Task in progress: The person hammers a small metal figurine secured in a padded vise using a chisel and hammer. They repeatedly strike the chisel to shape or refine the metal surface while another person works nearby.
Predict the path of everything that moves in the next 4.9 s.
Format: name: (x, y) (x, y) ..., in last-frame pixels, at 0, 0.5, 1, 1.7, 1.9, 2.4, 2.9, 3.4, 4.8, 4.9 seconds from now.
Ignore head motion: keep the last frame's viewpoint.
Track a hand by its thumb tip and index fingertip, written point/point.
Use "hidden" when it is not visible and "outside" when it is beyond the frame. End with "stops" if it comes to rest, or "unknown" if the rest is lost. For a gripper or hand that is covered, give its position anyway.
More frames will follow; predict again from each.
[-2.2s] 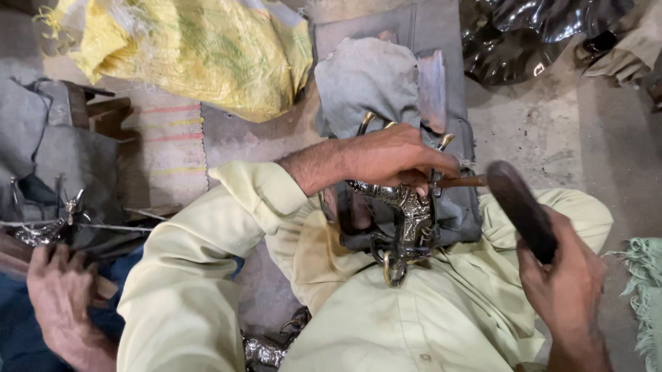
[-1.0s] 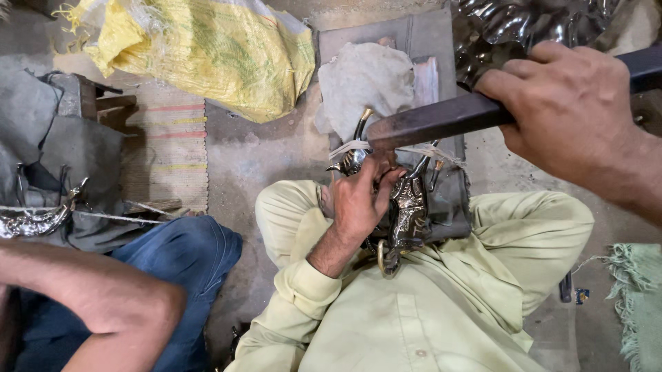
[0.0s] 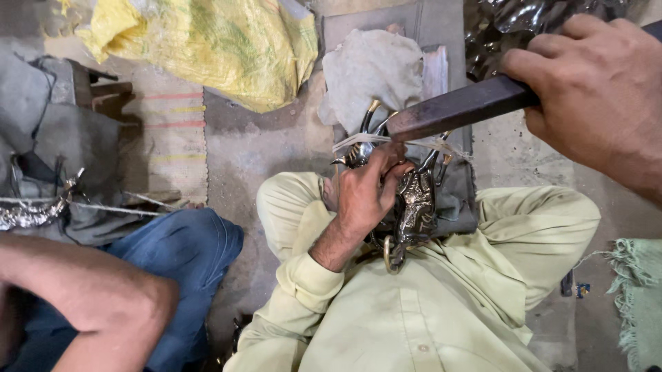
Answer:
dark wooden hammer bar: (528, 88) (537, 103) (532, 110) (538, 84) (539, 91) (535, 132) (589, 123) (536, 155) (544, 182) (562, 183)
small rusty chisel: (393, 158) (404, 159) (405, 161) (410, 160) (411, 158) (395, 159) (423, 168) (424, 169) (424, 183) (428, 183)
left hand: (402, 166)/(395, 143) (400, 174)/(400, 151) (401, 171)/(404, 145) (399, 170)/(405, 148) (401, 173)/(405, 147) (400, 165)/(402, 146) (401, 181)/(421, 157) (394, 181)/(422, 157) (399, 187)/(430, 171) (398, 189)/(429, 171)
right hand: (537, 103)/(522, 71) (537, 119)/(532, 87) (542, 117)/(538, 96) (514, 111)/(534, 84) (525, 115)/(534, 85) (551, 148)/(550, 121) (540, 145)/(568, 128) (550, 160)/(550, 144) (568, 189)/(565, 174) (564, 191)/(565, 177)

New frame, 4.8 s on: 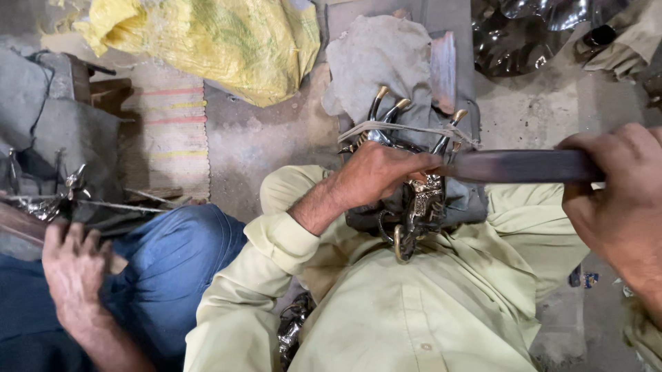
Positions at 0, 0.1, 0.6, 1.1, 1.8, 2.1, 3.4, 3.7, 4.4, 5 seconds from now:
dark wooden hammer bar: (559, 166) (577, 166) (458, 218) (500, 209) (484, 204) (506, 189) (523, 202) (524, 192) (534, 151) (556, 139)
small rusty chisel: (434, 170) (438, 171) (383, 195) (470, 203) (353, 176) (352, 188) (419, 107) (429, 128) (419, 146) (422, 143)
engraved metal deer figurine: (414, 180) (414, 180) (414, 180) (423, 158) (423, 155) (431, 142) (431, 160) stops
left hand: (407, 175)/(441, 157) (407, 178)/(439, 158) (402, 213)/(390, 196) (484, 231)/(484, 209) (393, 197)/(362, 197) (392, 216)/(369, 215) (413, 146)/(410, 114) (419, 156)/(426, 124) (402, 155)/(416, 138) (391, 152)/(415, 136)
right hand: (583, 173)/(581, 157) (579, 175)/(581, 161) (437, 247)/(437, 227) (466, 213)/(464, 196) (460, 195)/(457, 202) (484, 177)/(472, 179) (510, 207)/(495, 191) (507, 204)/(499, 184) (555, 169)/(560, 130) (555, 154)/(559, 125)

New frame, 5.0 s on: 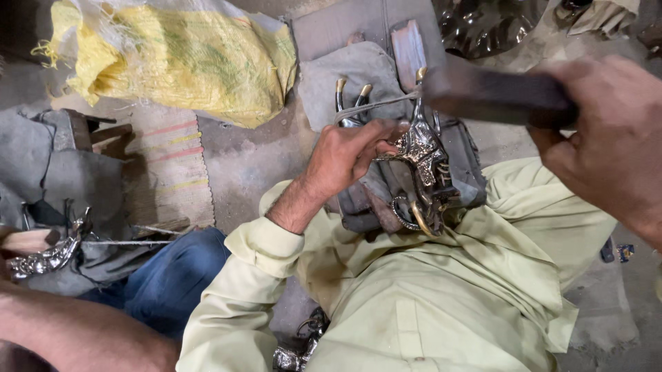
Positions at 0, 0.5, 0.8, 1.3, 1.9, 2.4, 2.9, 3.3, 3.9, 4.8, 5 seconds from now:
dark wooden hammer bar: (528, 100) (510, 112) (542, 98) (519, 114) (519, 117) (540, 110) (569, 101) (525, 121) (537, 127) (549, 119) (543, 124)
small rusty chisel: (398, 131) (394, 135) (397, 131) (408, 131) (402, 134) (411, 133) (412, 135) (401, 133) (424, 137) (434, 132) (431, 135)
left hand: (370, 146)/(389, 125) (370, 147)/(392, 123) (373, 146)/(389, 125) (395, 150)/(406, 125) (380, 143)/(402, 122) (382, 143)/(406, 121) (380, 143)/(408, 122) (396, 144)/(406, 122) (412, 151)/(422, 127) (410, 143)/(428, 120) (414, 153)/(423, 126)
right hand: (530, 116)/(526, 85) (540, 114)/(534, 87) (541, 115)/(545, 83) (529, 128)/(531, 101) (545, 122)/(541, 98) (548, 127)/(556, 96) (546, 125)/(566, 96) (551, 130)/(543, 106) (557, 137)/(558, 118) (568, 127)/(576, 118) (549, 135)/(555, 124)

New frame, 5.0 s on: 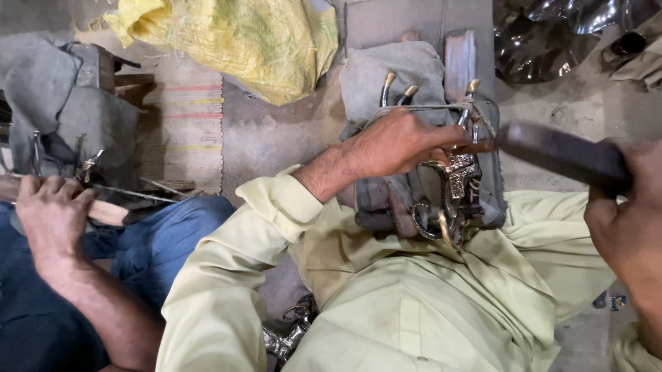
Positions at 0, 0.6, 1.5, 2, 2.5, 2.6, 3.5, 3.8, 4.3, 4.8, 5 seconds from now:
dark wooden hammer bar: (584, 161) (590, 145) (606, 145) (594, 152) (580, 178) (538, 214) (590, 148) (561, 140) (587, 127) (606, 118) (584, 134)
small rusty chisel: (469, 149) (474, 141) (477, 141) (474, 143) (380, 93) (354, 104) (447, 133) stops
left hand: (447, 163)/(463, 139) (454, 159)/(465, 130) (447, 154)/(472, 127) (453, 158)/(468, 131) (393, 126)/(390, 99) (375, 133)/(369, 104) (434, 156)/(448, 124) (431, 152)/(445, 125) (420, 147)/(446, 126) (430, 154)/(443, 126) (426, 153)/(444, 126)
right hand: (587, 173)/(597, 164) (603, 164)/(628, 144) (597, 159)/(625, 138) (616, 174)/(622, 161) (566, 178)/(565, 173) (534, 198)/(519, 202) (560, 172)/(585, 160) (594, 159)/(590, 121) (594, 148)/(600, 124) (593, 150)/(603, 143) (605, 154)/(607, 127)

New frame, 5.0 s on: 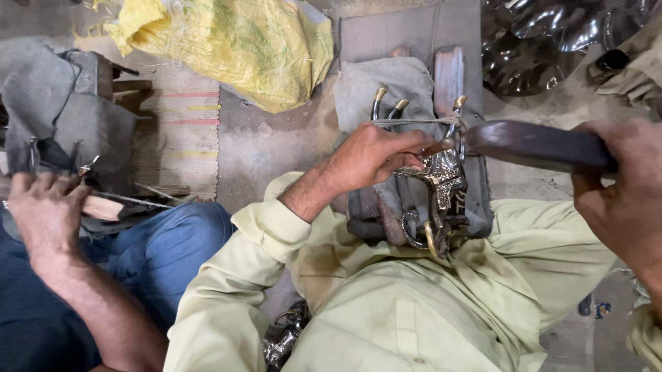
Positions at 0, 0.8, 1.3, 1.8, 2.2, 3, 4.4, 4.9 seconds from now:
dark wooden hammer bar: (564, 149) (552, 152) (556, 148) (560, 130) (599, 111) (552, 130) (628, 122) (544, 148)
small rusty chisel: (435, 148) (436, 152) (429, 121) (437, 138) (437, 136) (437, 139) (446, 140) (444, 129)
left hand: (415, 164)/(431, 139) (413, 161)/(432, 142) (422, 144)/(434, 119) (421, 155)/(433, 132) (423, 159)/(432, 131) (417, 152)/(434, 130) (425, 158)/(441, 133) (426, 153)/(442, 124)
right hand: (583, 168)/(584, 143) (580, 169)/(583, 139) (538, 185)/(559, 165) (581, 155)/(584, 130) (585, 145)/(597, 128) (576, 147)/(580, 118) (577, 139)/(593, 126) (536, 175)/(557, 152)

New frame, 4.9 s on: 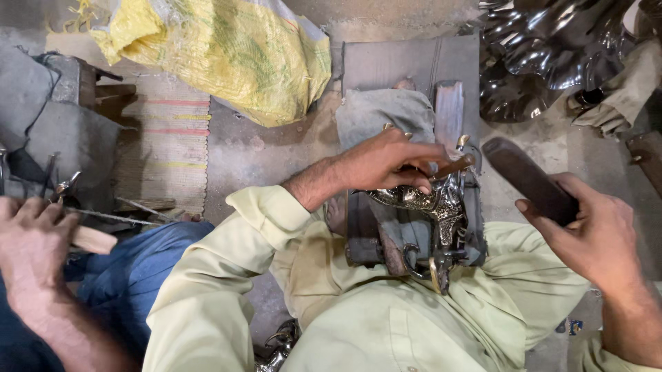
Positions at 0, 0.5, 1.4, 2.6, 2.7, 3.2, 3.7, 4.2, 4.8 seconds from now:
dark wooden hammer bar: (538, 186) (560, 175) (556, 170) (562, 170) (636, 166) (578, 175) (561, 178) (575, 173) (543, 175)
right hand: (530, 211)/(550, 191) (567, 186)/(580, 166) (574, 181)/(591, 164) (567, 187)/(587, 170) (569, 180)/(592, 170) (575, 185)/(590, 174) (568, 191)/(585, 180) (570, 185)/(590, 173) (551, 198)/(562, 169)

